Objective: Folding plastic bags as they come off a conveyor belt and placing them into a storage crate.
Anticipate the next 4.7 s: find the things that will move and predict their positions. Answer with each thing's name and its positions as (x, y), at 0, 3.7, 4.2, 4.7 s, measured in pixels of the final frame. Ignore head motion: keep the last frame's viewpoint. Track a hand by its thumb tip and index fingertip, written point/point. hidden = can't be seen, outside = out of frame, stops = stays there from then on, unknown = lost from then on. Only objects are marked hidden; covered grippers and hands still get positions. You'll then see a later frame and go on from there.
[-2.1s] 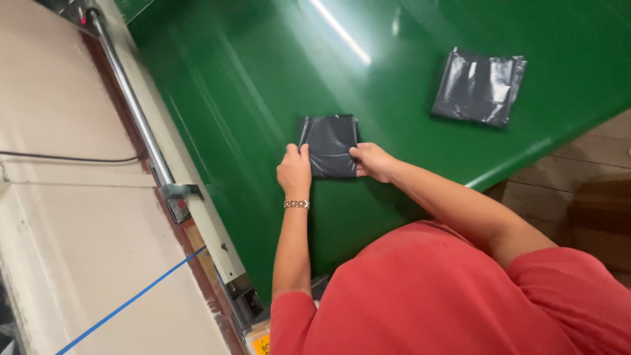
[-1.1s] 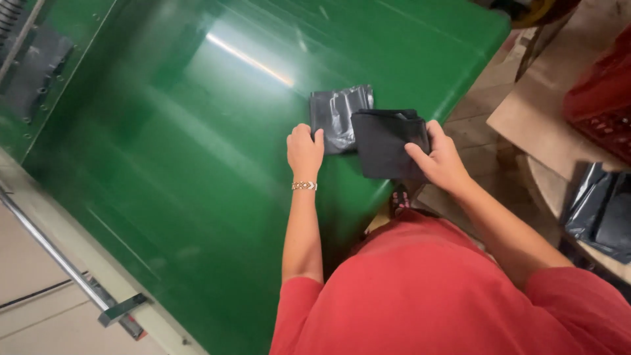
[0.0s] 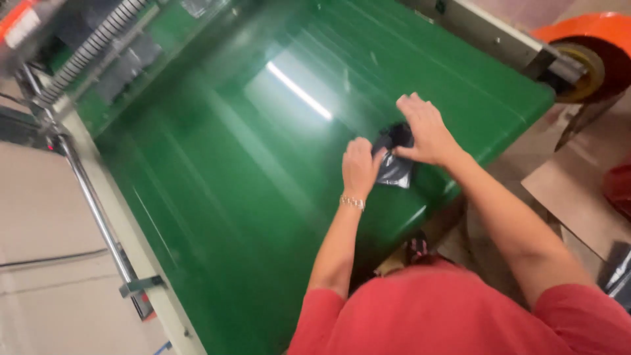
left hand: (386, 150)/(370, 151) (332, 324)/(332, 323) unknown
right hand: (394, 153)/(398, 101) (396, 220)/(399, 200) (349, 200)/(348, 187) (405, 172)/(409, 161)

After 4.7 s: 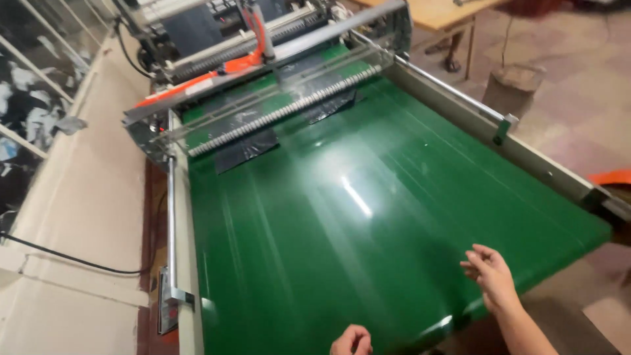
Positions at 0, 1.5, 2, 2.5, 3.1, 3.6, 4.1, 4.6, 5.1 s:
glossy black plastic bag: (328, 106) (408, 189) (410, 188) (415, 189) (421, 215) (413, 220) (411, 215) (412, 226) (425, 226)
right hand: (470, 254)/(473, 247) (478, 215)/(487, 197) (481, 229)/(511, 222) (491, 205)/(491, 192) (473, 214)/(471, 208) (429, 186)/(434, 182) (417, 185)/(419, 178) (461, 226)/(457, 222) (441, 238)/(437, 219)

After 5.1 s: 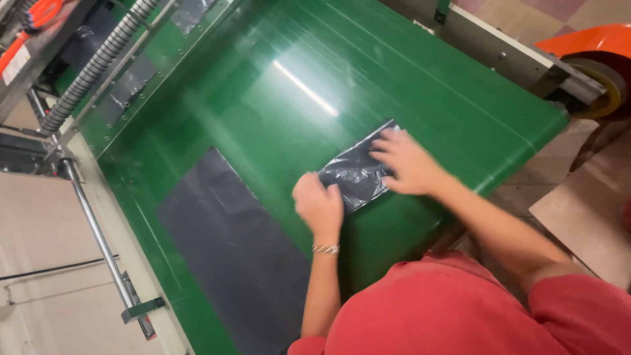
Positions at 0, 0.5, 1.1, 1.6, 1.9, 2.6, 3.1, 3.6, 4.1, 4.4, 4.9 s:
glossy black plastic bag: (361, 170) (357, 172) (381, 172) (386, 163) stops
glossy black plastic bag: (237, 254) (237, 254) (237, 254) (237, 254) (237, 254) (232, 266) (230, 253) (248, 266) (256, 230) (260, 232) (249, 230)
left hand: (333, 190)/(311, 176) (352, 219)/(330, 198) (338, 175)/(354, 182) (352, 255)/(324, 236) (326, 327)/(288, 304) (291, 316)/(285, 302) outside/(241, 339) outside/(234, 350) (182, 241)/(177, 240) (186, 243)/(183, 242) (190, 251)/(192, 252)
right hand: (380, 179)/(373, 158) (377, 151)/(374, 123) (402, 189)/(397, 193) (389, 227)/(386, 217) (317, 293)/(302, 274) (303, 296)/(272, 286) (278, 303)/(273, 308) (325, 284)/(320, 280) (241, 189)/(247, 180) (240, 193)/(234, 172) (228, 198)/(222, 189)

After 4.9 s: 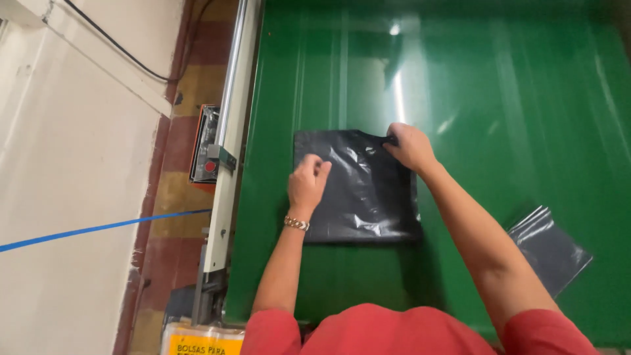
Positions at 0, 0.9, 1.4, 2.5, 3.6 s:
glossy black plastic bag: (548, 250) (548, 250) (548, 250) (548, 250) (610, 317)
glossy black plastic bag: (357, 186) (353, 213) (369, 247) (516, 240) (583, 291)
left hand: (326, 164)/(320, 165) (318, 259)/(319, 247) (367, 236)/(368, 257) (522, 236)/(509, 228) outside
right hand: (388, 149)/(392, 137) (399, 247)/(398, 243) (381, 292)/(373, 287) (571, 284)/(623, 277) outside

